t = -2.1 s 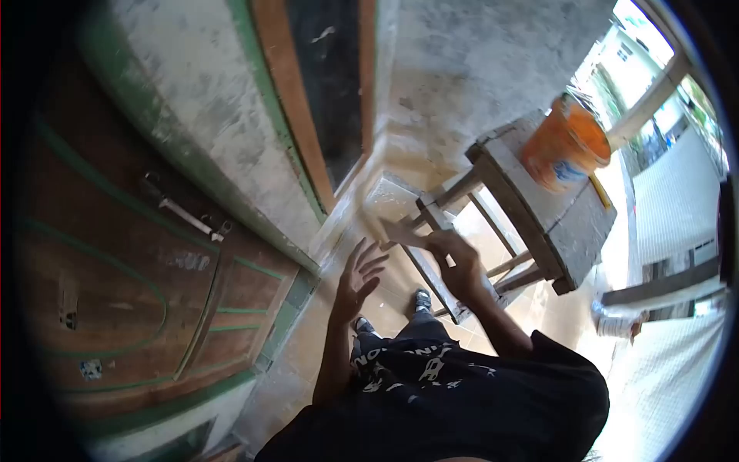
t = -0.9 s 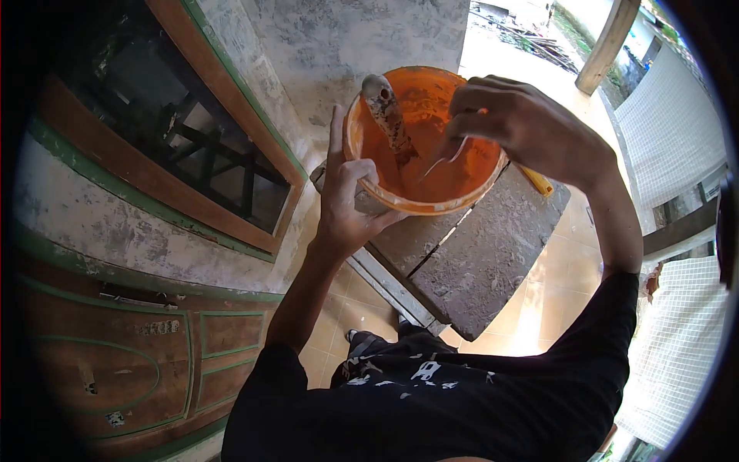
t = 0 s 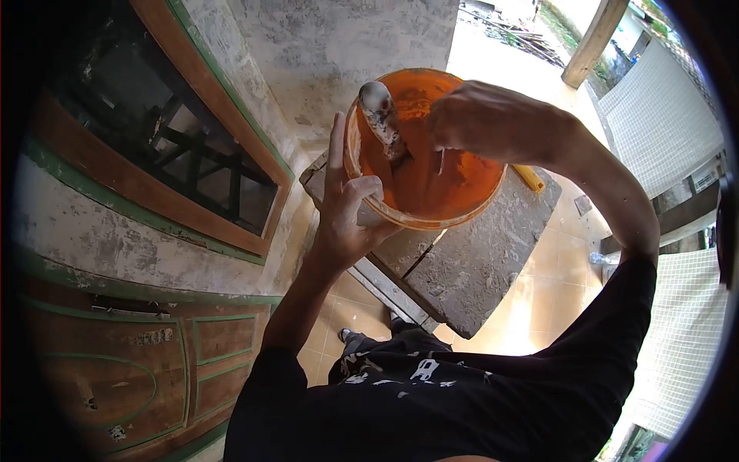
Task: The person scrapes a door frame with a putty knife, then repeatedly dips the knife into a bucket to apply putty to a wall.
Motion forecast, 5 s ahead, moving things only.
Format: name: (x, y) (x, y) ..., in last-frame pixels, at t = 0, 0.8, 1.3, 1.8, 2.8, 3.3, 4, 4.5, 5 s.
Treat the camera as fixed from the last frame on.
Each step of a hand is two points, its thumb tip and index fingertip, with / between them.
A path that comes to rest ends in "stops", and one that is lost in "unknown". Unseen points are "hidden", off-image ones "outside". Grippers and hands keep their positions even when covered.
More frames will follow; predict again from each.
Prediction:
red plastic putty scraper: (439, 156) (432, 160) (453, 50) (372, 27) (129, 290) (127, 271) (119, 253) (116, 255) (126, 254)
orange putty bucket: (425, 148) (423, 147) (415, 136) (406, 142) stops
left hand: (417, 219)/(381, 177) (417, 218)/(381, 179) (406, 188)/(370, 139) (252, 270)/(235, 220) (139, 307)/(144, 304) (132, 291)/(133, 286) (140, 290)/(127, 274) stops
right hand: (448, 145)/(457, 147) (452, 147)/(457, 155) (499, 46)/(483, 27) (413, 87)/(401, 47) (150, 298)/(138, 297) (134, 281)/(133, 275) (127, 258)/(125, 260) (123, 259)/(122, 262) (132, 258)/(133, 260)

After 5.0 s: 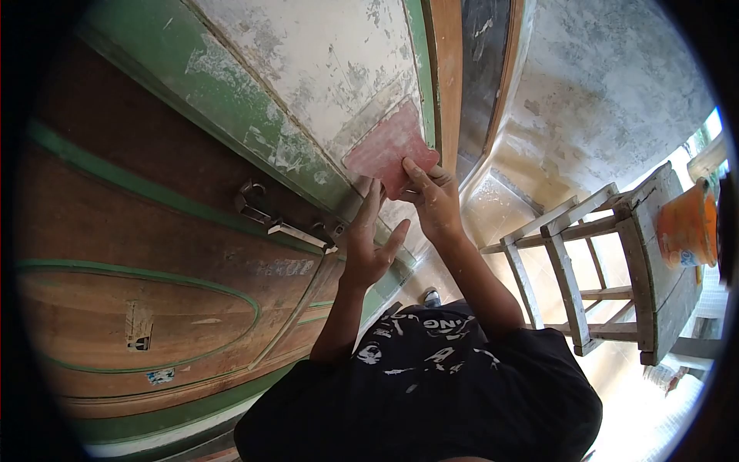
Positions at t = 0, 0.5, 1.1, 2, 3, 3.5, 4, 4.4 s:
red plastic putty scraper: (391, 150) (403, 151) (409, 147) (373, 131) (365, 103) (393, 159) (397, 173) (390, 153)
left hand: (407, 224)/(375, 180) (408, 231)/(379, 181) (408, 235)/(387, 186) (400, 243)/(390, 201) (405, 244)/(401, 209) (397, 248)/(392, 213) (394, 243)/(386, 208) (403, 220)/(386, 180)
right hand: (410, 164)/(401, 166) (424, 163)/(416, 161) (430, 154)/(421, 156) (422, 128)/(397, 121) (414, 129)/(386, 114) (434, 189)/(410, 169) (434, 194)/(413, 175) (416, 167)/(402, 160)

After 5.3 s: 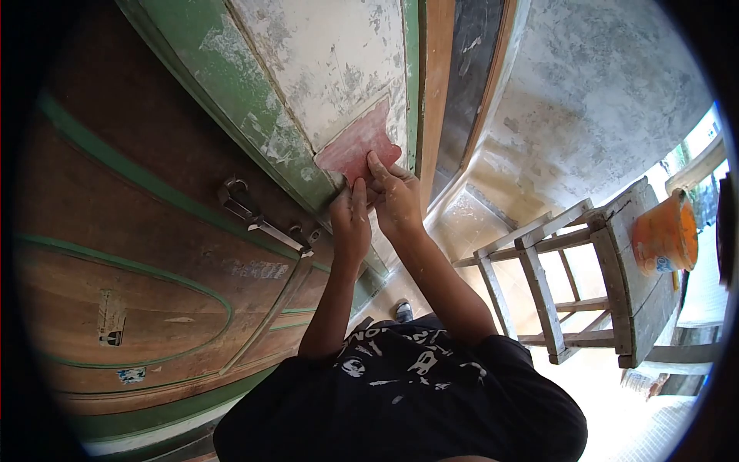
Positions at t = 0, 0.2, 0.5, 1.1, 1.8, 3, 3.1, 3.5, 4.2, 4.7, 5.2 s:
red plastic putty scraper: (359, 147) (379, 158) (411, 108) (381, 149) (382, 158) (370, 138) (369, 140) (371, 159) (370, 144) (354, 119) (369, 141)
left hand: (360, 183)/(377, 183) (378, 196)/(388, 194) (387, 224)/(388, 206) (369, 224)/(372, 200) (393, 232)/(392, 205) (387, 238)/(376, 201) (388, 237)/(377, 201) (389, 239)/(376, 200) (379, 235)/(368, 195) (390, 230)/(384, 189) (387, 234)/(380, 194)
right hand: (375, 159)/(366, 167) (395, 168)/(388, 170) (444, 144)/(439, 121) (412, 159)/(397, 142) (415, 181)/(392, 164) (402, 196)/(367, 173) (401, 199)/(366, 175) (408, 207)/(375, 188) (399, 176)/(376, 161) (398, 91)/(366, 85) (408, 170)/(382, 153)

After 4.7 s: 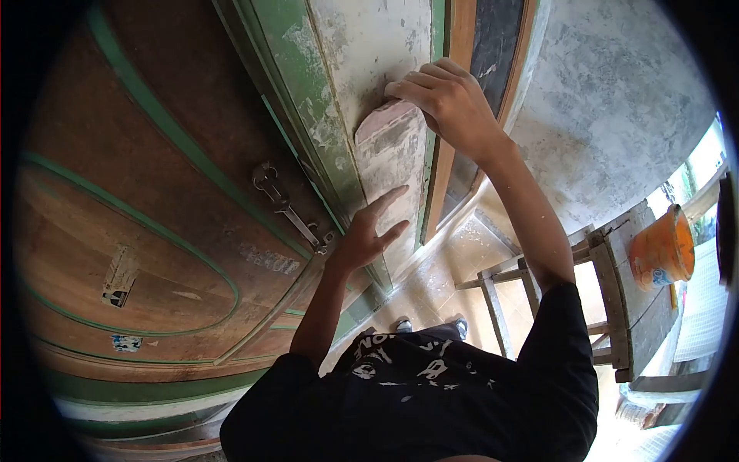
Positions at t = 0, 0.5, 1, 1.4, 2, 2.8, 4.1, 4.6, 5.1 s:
red plastic putty scraper: (387, 119) (395, 142) (397, 114) (404, 159) (404, 139) (421, 140) (382, 141) (395, 147) (393, 167)
left hand: (406, 225)/(403, 188) (402, 229)/(399, 193) (400, 227)/(400, 195) (397, 221)/(393, 189) (328, 122)/(280, 88) (325, 115)/(277, 84) unknown
right hand: (423, 101)/(400, 92) (426, 171)/(405, 152) (434, 124)/(411, 113) (430, 177)/(410, 167) (431, 168)/(415, 148) (441, 149)/(431, 141) (388, 173)/(385, 144) (426, 140)/(411, 135) (406, 193)/(394, 171)

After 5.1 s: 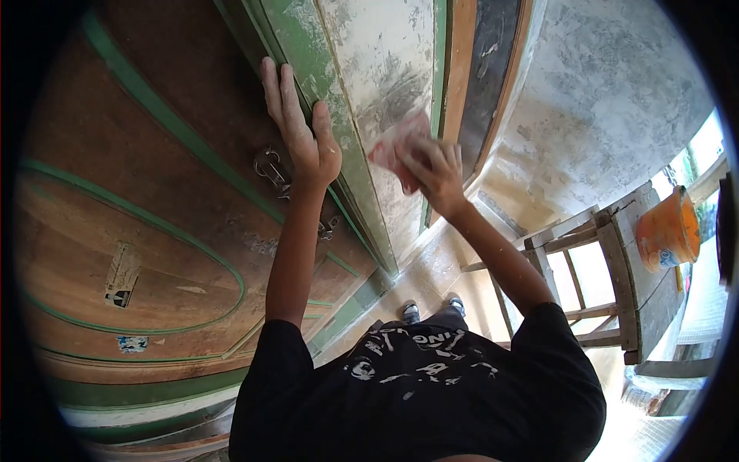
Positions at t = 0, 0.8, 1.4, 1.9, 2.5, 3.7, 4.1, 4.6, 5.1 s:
red plastic putty scraper: (398, 147) (422, 102) (406, 111) (408, 129) (461, 227) (703, 274) (708, 248) (688, 312) (716, 258)
left hand: (324, 102)/(283, 65) (326, 105)/(284, 67) (324, 102)/(286, 67) (324, 103)/(286, 66) (385, 205)/(380, 183) (678, 249)/(683, 215) (679, 252)/(683, 214) (676, 251)/(681, 213) (673, 268)/(680, 237)
right hand: (413, 173)/(400, 151) (427, 112)/(436, 82) (416, 107)/(418, 78) (414, 128)/(425, 109) (477, 226)/(475, 220) (704, 287)/(705, 280) (711, 266)/(714, 260) (692, 314)/(694, 310) unknown

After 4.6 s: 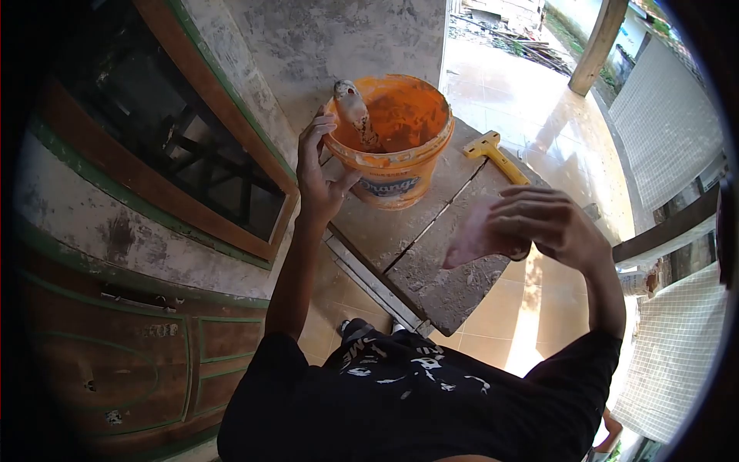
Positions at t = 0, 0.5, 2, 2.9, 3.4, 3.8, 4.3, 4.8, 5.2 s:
red plastic putty scraper: (483, 234) (438, 108) (402, 137) (406, 253) (407, 350) (559, 292) (558, 241) (527, 183) (523, 174)
left hand: (368, 169)/(329, 121) (367, 199)/(325, 159) (365, 176)/(331, 138) (357, 345)/(347, 313) (402, 381)/(398, 365) (467, 342)/(472, 331) (316, 125)/(313, 132) (401, 129)/(378, 98) (405, 171)/(418, 129)
right hand: (510, 230)/(497, 224) (490, 109)/(481, 98) (408, 126)/(393, 138) (442, 270)/(436, 255) (432, 367)/(423, 354) (571, 309)/(564, 290) (576, 255)/(566, 238) (546, 198)/(540, 186) (545, 190)/(537, 179)

